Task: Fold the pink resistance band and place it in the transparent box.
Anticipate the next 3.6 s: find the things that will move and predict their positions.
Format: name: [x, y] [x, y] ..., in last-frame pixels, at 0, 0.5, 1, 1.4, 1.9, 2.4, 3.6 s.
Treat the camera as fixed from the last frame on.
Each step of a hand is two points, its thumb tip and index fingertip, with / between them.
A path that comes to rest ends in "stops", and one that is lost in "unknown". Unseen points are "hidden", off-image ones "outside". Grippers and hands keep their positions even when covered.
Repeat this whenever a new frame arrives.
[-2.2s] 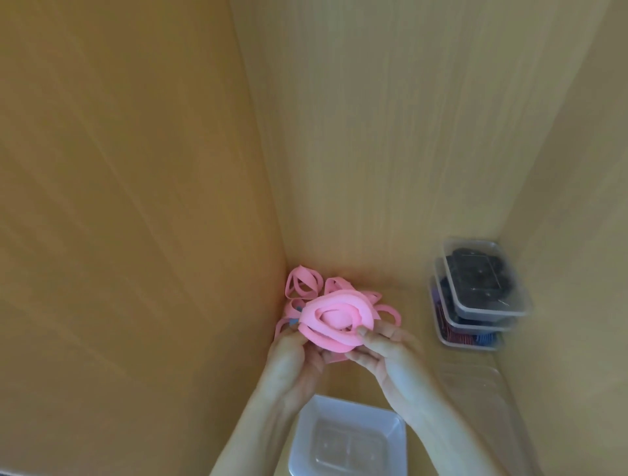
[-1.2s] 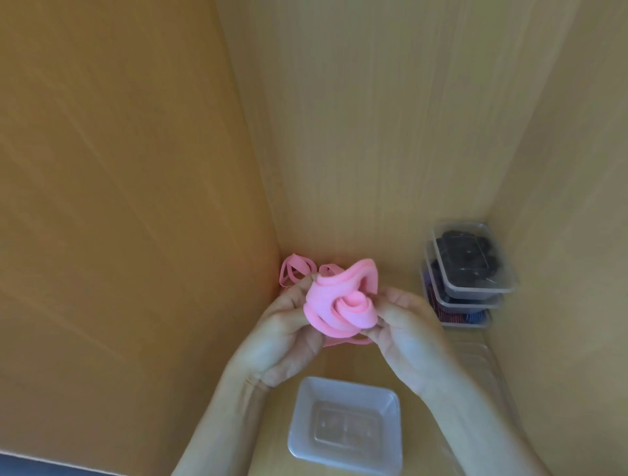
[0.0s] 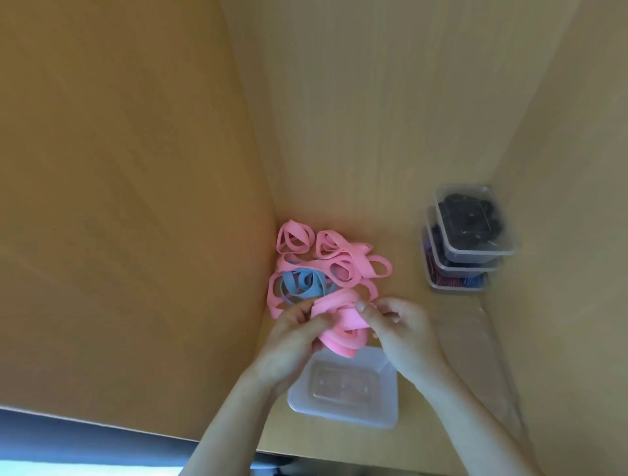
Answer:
pink resistance band bundle: [341, 322] [337, 380] [341, 381] [338, 381] [342, 378] [343, 382] [340, 387]
transparent box lid: [469, 348] [469, 348] [469, 348] [464, 349] [458, 362] [445, 368] [359, 405]
left hand: [334, 317]/[344, 303] [334, 375]/[329, 347] [337, 394]/[344, 358] [334, 392]/[340, 356] [339, 391]/[343, 354] [342, 353]/[338, 321] [316, 352]/[308, 356]
right hand: [358, 303]/[358, 317] [345, 367]/[367, 392] [379, 361]/[378, 369] [433, 394]/[456, 393] [442, 387]/[456, 391] [451, 375]/[458, 384] [412, 351]/[413, 357]

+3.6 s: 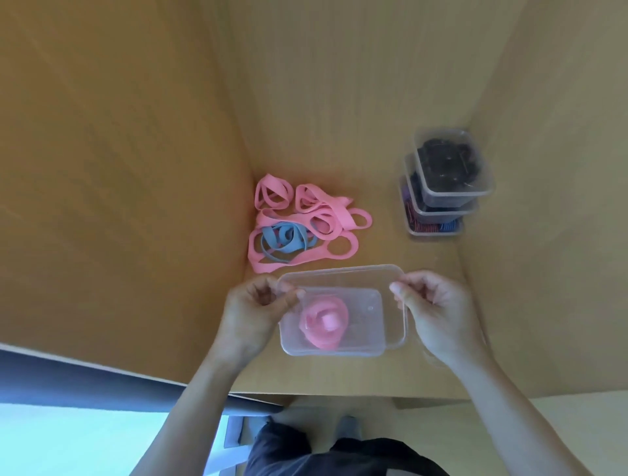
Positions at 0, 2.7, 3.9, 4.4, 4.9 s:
pink resistance band bundle: [325, 322] [319, 319] [332, 283] [325, 242] [409, 158]
transparent plastic box: [333, 323] [314, 312] [338, 287] [329, 244] [415, 160]
transparent box lid: [342, 307] [316, 308] [331, 265] [326, 224] [420, 152]
transparent plastic box: hidden hidden [339, 340] [335, 325] [335, 325]
left hand: [301, 292]/[293, 297] [282, 291]/[294, 274] [321, 289]/[314, 259] [292, 230]/[306, 227] [314, 238]/[322, 228]
right hand: [392, 285]/[393, 290] [308, 352]/[310, 286] [319, 286]/[330, 250] unknown

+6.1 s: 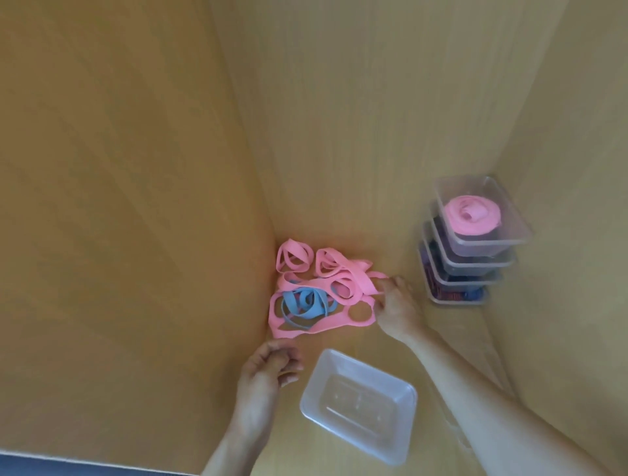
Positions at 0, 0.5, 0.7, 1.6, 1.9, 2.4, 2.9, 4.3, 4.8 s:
pink ring-handled resistance bands: [339, 288] [353, 284] [363, 280] [359, 286] [355, 281] [338, 250] [311, 232] [342, 128] [347, 109]
left hand: [282, 360]/[297, 351] [335, 332]/[348, 325] [353, 337]/[359, 312] [345, 316]/[353, 306] [345, 293]/[349, 285] [318, 253]/[322, 244] [302, 195]/[305, 164] [326, 59]/[311, 25] [320, 48]/outside
right hand: [377, 304]/[375, 287] [384, 280]/[381, 286] [394, 278]/[386, 277] [376, 272]/[367, 261] [360, 283]/[347, 275] [373, 295]/[369, 299] [356, 286]/[359, 295] outside outside

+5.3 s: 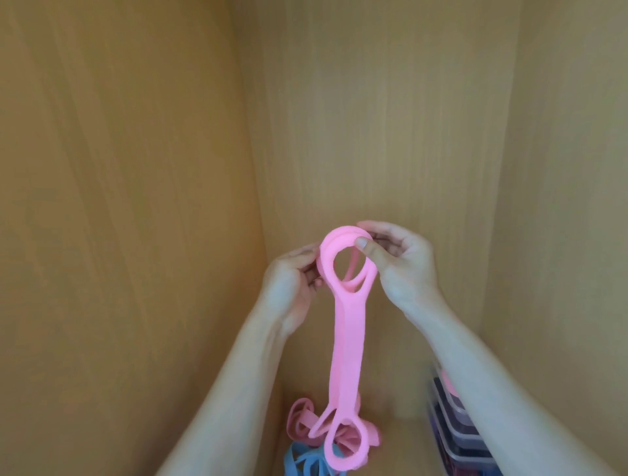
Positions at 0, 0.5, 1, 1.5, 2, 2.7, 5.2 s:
pink ring-handled resistance bands: [348, 339] [364, 343] [348, 344] [347, 330] [356, 311] [364, 315] [401, 384]
left hand: [316, 255]/[334, 247] [329, 238]/[345, 239] [329, 246]/[339, 245] [311, 342]/[319, 338] [363, 373]/[365, 358] [366, 379]/[360, 372] [331, 391]/[339, 388]
right hand: [357, 244]/[359, 227] [361, 240]/[365, 227] [351, 258]/[355, 236] [347, 240]/[342, 224] [354, 217]/[353, 203] [365, 215]/[362, 200] [436, 316]/[440, 311]

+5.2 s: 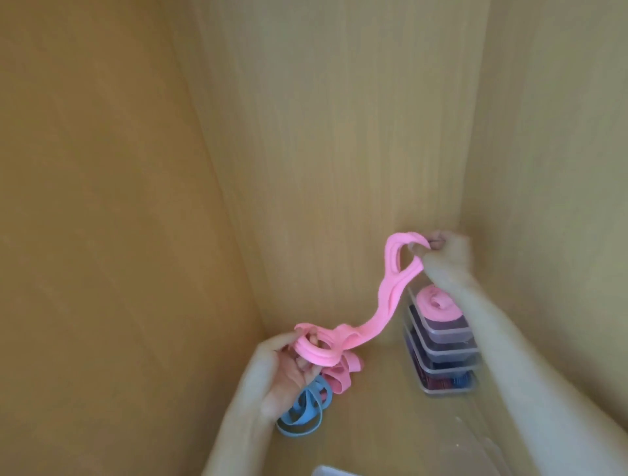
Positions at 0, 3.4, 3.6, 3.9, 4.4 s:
pink ring-handled resistance bands: [378, 316] [371, 408] [379, 411] [379, 421] [376, 422]
left hand: [308, 333]/[317, 328] [353, 405]/[358, 378] [352, 410]/[352, 383] [359, 404]/[354, 394] [351, 415]/[345, 410]
right hand: [411, 247]/[414, 241] [381, 419]/[378, 405] [388, 425]/[382, 400] [389, 440]/[371, 414] [372, 453]/[359, 419]

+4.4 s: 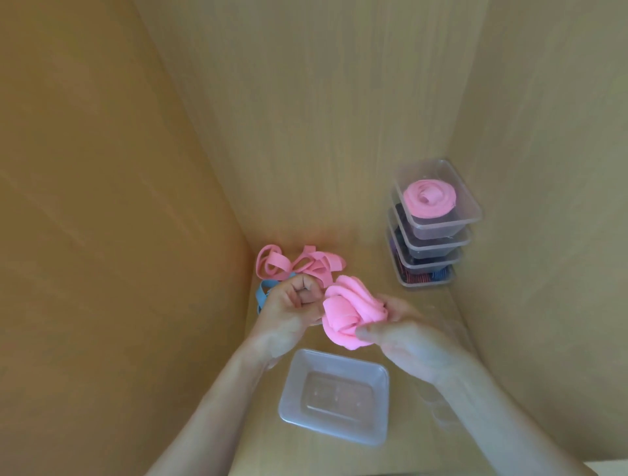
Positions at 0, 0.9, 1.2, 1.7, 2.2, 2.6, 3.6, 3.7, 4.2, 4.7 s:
transparent box lid: [440, 343] [440, 343] [440, 343] [440, 343] [440, 343] [440, 343] [446, 352] [446, 350] [356, 352] [318, 369]
pink ring-handled resistance bands: [352, 312] [342, 330] [337, 338] [335, 383] [326, 399] [321, 390] [326, 389] stops
left hand: [327, 307]/[321, 303] [337, 348]/[325, 327] [323, 355]/[319, 342] [327, 391]/[330, 372] [315, 418]/[313, 399] [321, 405]/[316, 377] [321, 402]/[313, 364] [322, 401]/[315, 364] [294, 375]/[275, 323] [274, 369]/[273, 372]
right hand: [347, 338]/[336, 310] [342, 352]/[345, 322] [352, 344]/[351, 323] [319, 412]/[315, 352] [317, 424]/[313, 376] [320, 413]/[318, 370] [414, 389]/[428, 398] [420, 388]/[429, 398] [385, 398]/[390, 393] [359, 366]/[363, 369]

